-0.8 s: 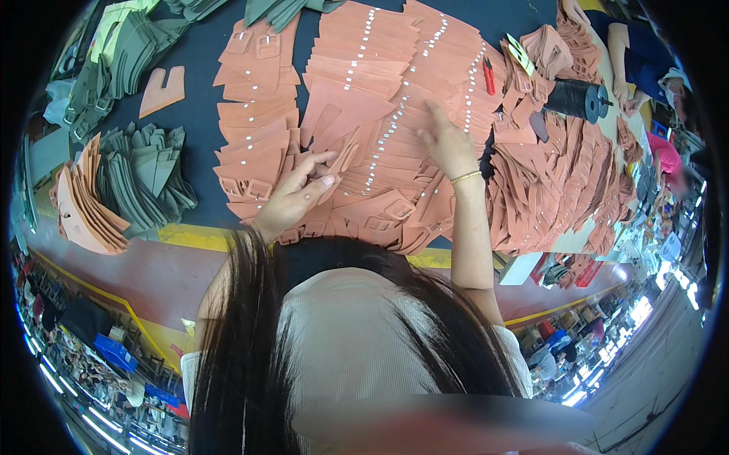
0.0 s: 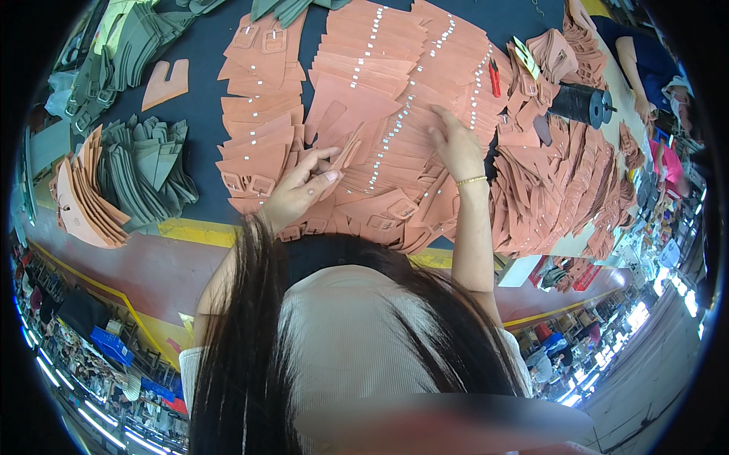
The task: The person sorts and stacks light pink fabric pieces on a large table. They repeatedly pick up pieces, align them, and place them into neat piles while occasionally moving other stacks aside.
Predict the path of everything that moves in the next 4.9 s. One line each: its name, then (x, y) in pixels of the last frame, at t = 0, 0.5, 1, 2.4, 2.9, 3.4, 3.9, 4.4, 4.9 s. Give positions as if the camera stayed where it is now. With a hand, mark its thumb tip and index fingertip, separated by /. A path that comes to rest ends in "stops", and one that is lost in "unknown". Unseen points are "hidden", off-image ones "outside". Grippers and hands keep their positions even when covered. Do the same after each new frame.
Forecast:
small stack of pink fabric pieces: (342, 160) (346, 156) (348, 154) (347, 153) (344, 148) (347, 149) (347, 151) (364, 213) (342, 236)
left hand: (332, 173)/(338, 152) (335, 172)/(340, 150) (336, 168)/(341, 149) (339, 172)/(342, 149) (337, 170)/(338, 146) (343, 167)/(343, 143) (347, 169)/(346, 143) (361, 233)/(367, 204) (333, 258)/(339, 231)
right hand: (432, 130)/(434, 112) (420, 139)/(430, 122) (413, 147)/(427, 129) (406, 146)/(419, 127) (424, 119)/(440, 100) (429, 110)/(446, 93) (434, 108)/(448, 92) (284, 69)/(290, 47) (285, 45)/(290, 33)

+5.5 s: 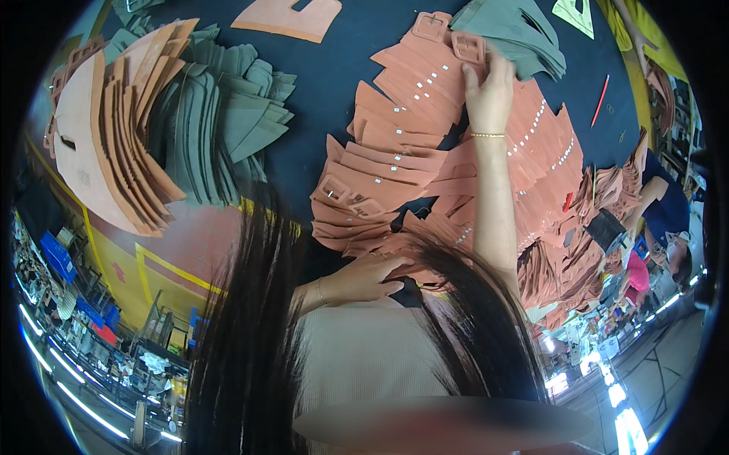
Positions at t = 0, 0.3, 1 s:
right hand: (472, 62)/(481, 49) (428, 117)/(426, 103) (416, 142)/(416, 131)

